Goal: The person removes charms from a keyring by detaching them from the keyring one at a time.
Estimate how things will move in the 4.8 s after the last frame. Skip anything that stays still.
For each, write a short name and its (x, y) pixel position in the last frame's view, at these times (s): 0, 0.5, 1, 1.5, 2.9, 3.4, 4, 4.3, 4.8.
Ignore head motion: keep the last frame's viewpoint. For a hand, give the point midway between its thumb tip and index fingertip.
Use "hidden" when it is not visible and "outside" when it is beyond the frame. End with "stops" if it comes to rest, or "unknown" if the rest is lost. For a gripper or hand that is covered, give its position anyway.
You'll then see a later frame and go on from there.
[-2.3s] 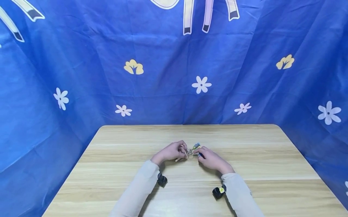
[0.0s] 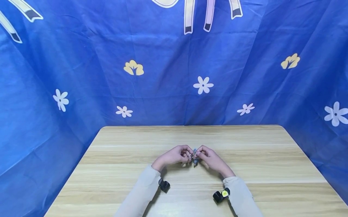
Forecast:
keyring with keys and green-yellow charm: (192, 157) (190, 157) (188, 157) (188, 158) (189, 158) (187, 159) (185, 161) stops

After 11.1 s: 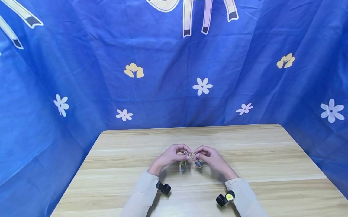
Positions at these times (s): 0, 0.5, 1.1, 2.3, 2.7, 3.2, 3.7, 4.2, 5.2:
left hand: (181, 157) (181, 156) (180, 156) (181, 156) (180, 154) (180, 153) (180, 153) (181, 151) (178, 150)

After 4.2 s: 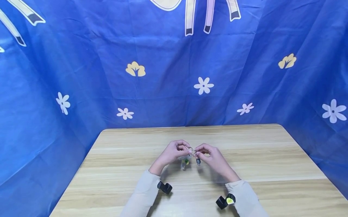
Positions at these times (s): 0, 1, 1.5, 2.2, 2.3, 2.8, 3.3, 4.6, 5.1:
blue charm with small ring: (198, 162) (200, 159) (199, 163) (197, 161) (197, 161) (195, 159) (195, 155) stops
right hand: (186, 153) (190, 150) (190, 154) (189, 150) (189, 150) (188, 147) (189, 145) (191, 142) (187, 148)

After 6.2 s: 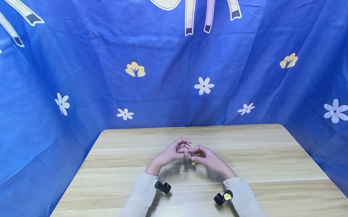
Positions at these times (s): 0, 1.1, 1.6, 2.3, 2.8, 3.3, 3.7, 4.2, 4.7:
left hand: (180, 151) (182, 154) (183, 156) (182, 158) (183, 156) (183, 154) (183, 155) (184, 157) (183, 159)
right hand: (182, 157) (183, 159) (185, 156) (187, 152) stops

